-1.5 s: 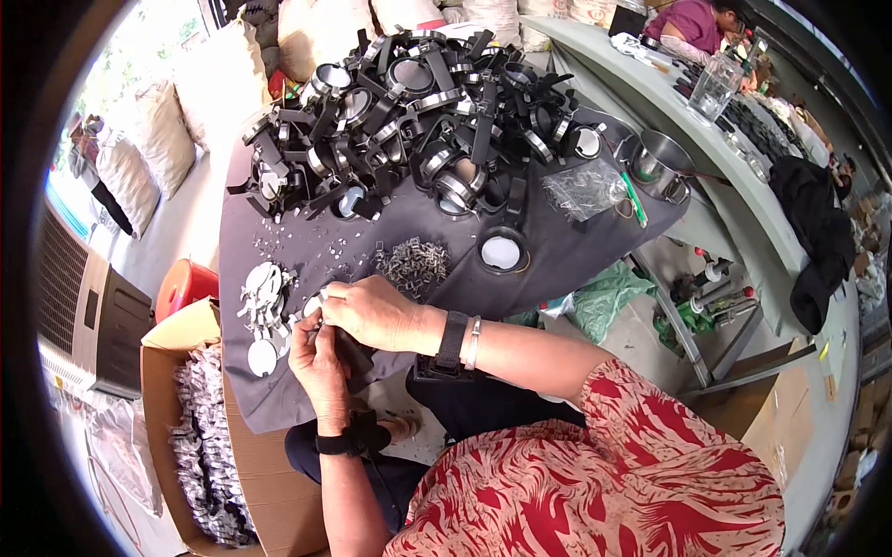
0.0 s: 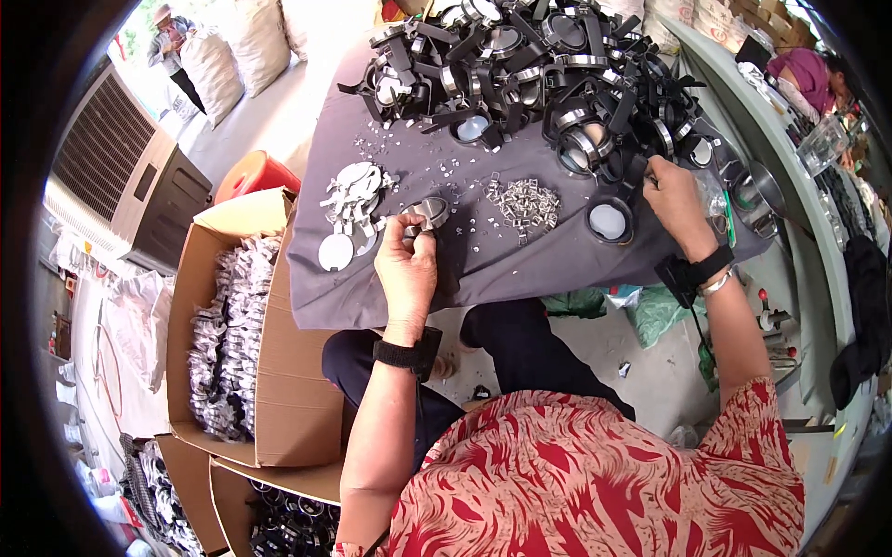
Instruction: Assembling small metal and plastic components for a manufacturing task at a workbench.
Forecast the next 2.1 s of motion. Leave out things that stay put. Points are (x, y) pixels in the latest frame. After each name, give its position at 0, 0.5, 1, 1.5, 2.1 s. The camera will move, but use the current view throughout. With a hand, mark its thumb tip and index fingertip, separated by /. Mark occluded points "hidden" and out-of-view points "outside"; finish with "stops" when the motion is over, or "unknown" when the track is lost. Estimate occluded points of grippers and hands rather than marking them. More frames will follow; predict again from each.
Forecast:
black round lid with pale center and handle: (608, 220) (565, 269) (553, 238) (564, 235) (564, 235)
small thin metal pin: (649, 178) (592, 177) (538, 196) (445, 219) (441, 219)
right hand: (651, 180)/(654, 171) (590, 180)/(591, 173) (532, 196)/(537, 194) (437, 220)/(436, 222) (436, 220)/(441, 224)

